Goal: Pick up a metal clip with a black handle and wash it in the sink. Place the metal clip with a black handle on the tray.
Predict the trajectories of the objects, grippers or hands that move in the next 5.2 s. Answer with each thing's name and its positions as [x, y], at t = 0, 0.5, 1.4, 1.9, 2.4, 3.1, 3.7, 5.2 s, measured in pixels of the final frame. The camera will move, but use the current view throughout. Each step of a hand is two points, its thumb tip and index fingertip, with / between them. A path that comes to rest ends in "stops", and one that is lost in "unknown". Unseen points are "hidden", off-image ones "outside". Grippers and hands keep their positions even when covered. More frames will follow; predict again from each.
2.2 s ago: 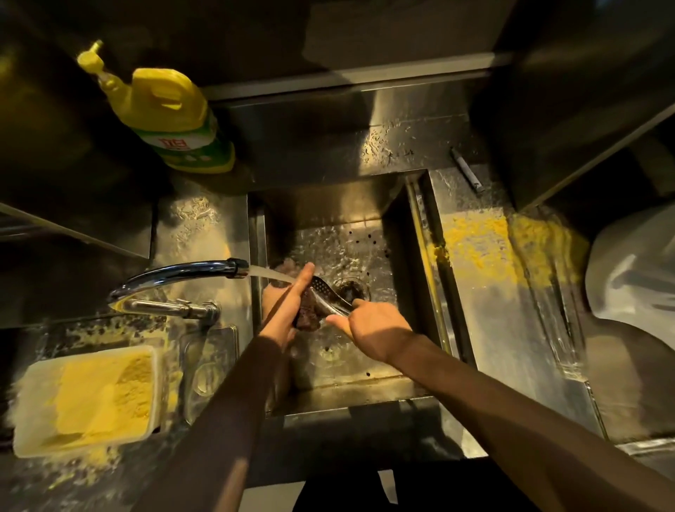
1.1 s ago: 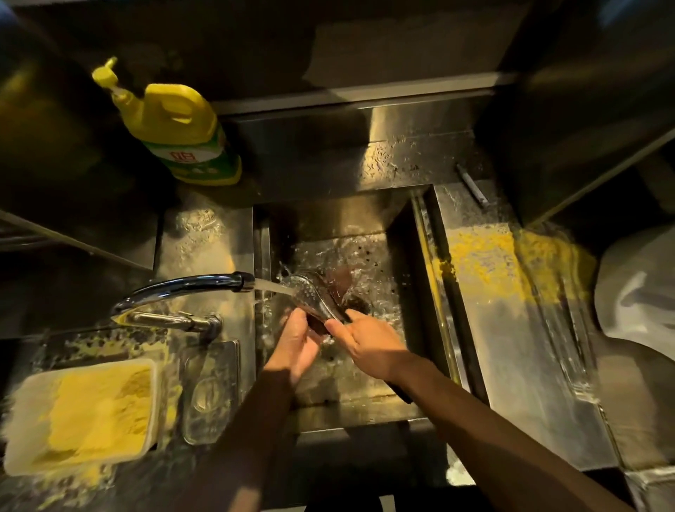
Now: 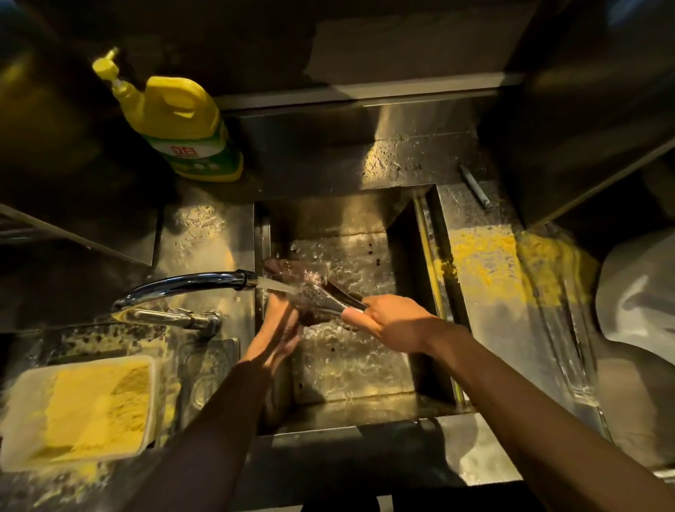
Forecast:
black-handled perforated metal tongs: [348, 304] [360, 297] [385, 284] [462, 275] outside outside hidden outside
dark brown cloth: [302, 289] [307, 296] [315, 295] [382, 285] [601, 326] outside hidden outside
left hand: [306, 287]/[310, 291] [308, 289]/[316, 284] [325, 264]/[321, 277] [404, 265]/[405, 267] [652, 300]/[632, 303] outside unknown
right hand: [343, 311]/[375, 333] [362, 306]/[381, 327] [376, 302]/[387, 322] [463, 291]/[455, 304] outside outside unknown

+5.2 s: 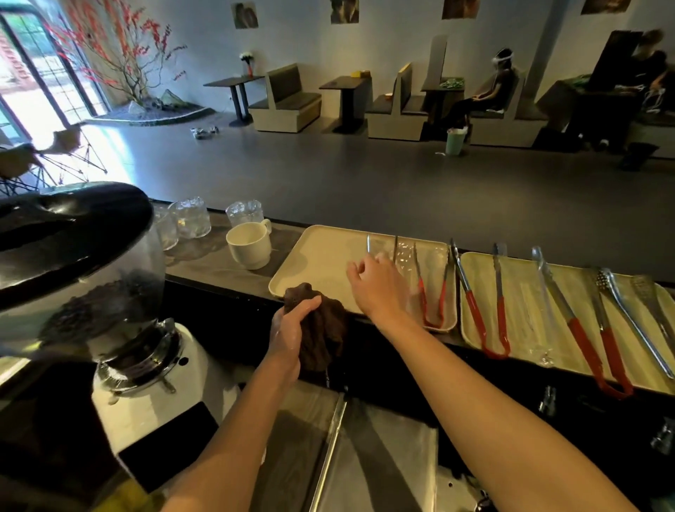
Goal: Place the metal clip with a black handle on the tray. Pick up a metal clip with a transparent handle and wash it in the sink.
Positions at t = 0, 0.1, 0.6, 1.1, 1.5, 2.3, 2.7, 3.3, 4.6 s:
dark brown cloth: [320, 326] [303, 346] outside outside outside outside outside outside outside
left hand: [321, 299]/[325, 300] [305, 313]/[308, 312] outside/[135, 510] outside outside outside outside outside outside
right hand: [354, 259]/[361, 274] [331, 276]/[338, 292] [114, 469]/[133, 463] outside outside outside outside outside outside

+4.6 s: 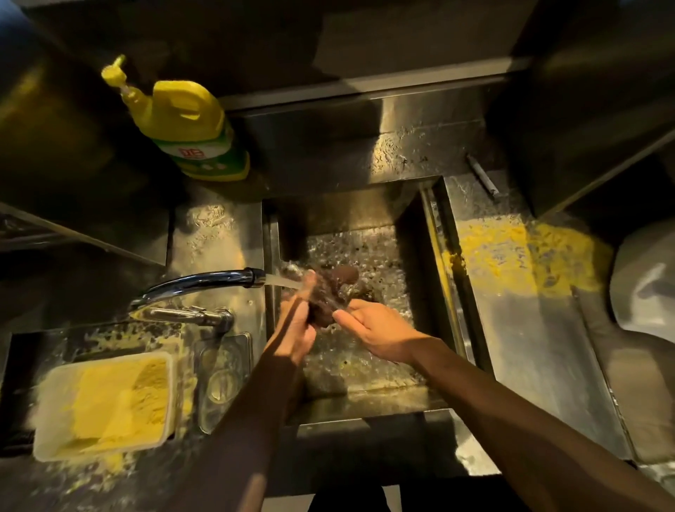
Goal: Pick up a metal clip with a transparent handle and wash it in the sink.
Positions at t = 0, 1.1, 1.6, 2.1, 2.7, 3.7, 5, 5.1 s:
transparent tongs: [331, 304] [349, 306] [384, 291] [432, 259] [606, 259] hidden hidden outside
dark brown cloth: [324, 292] [325, 303] [317, 314] [362, 316] [461, 290] outside hidden outside
left hand: [312, 274]/[323, 280] [321, 279]/[331, 279] [316, 291]/[318, 291] [375, 298]/[369, 298] [507, 274]/[468, 263] outside unknown
right hand: [335, 312]/[355, 335] [343, 313]/[367, 334] [379, 316]/[388, 327] [413, 290]/[415, 278] [521, 276]/[529, 259] unknown

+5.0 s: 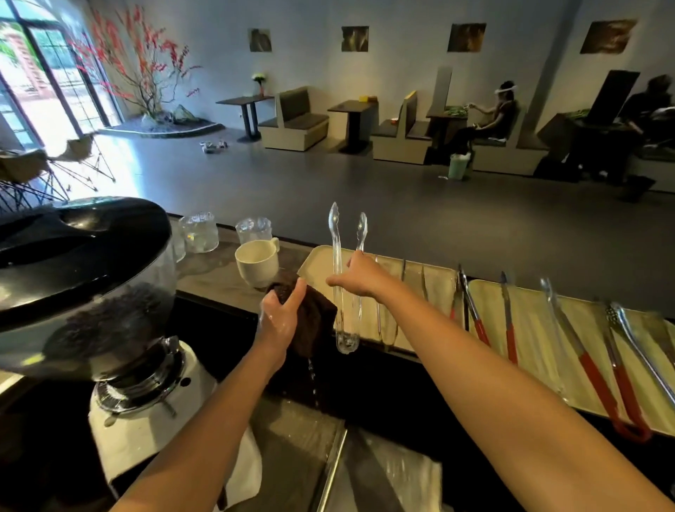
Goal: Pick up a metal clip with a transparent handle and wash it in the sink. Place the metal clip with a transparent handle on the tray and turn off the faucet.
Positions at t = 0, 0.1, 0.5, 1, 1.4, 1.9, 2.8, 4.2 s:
dark brown cloth: [309, 319] [310, 315] [305, 313] [292, 326] [197, 404] outside hidden hidden
left hand: [302, 276]/[308, 285] [302, 277]/[309, 284] [301, 280]/[306, 280] [288, 292]/[292, 295] [203, 360]/[213, 354] outside unknown
right hand: [328, 279]/[348, 272] [325, 278]/[345, 269] [331, 276]/[348, 262] [315, 269]/[327, 280] [213, 343]/[231, 356] outside unknown

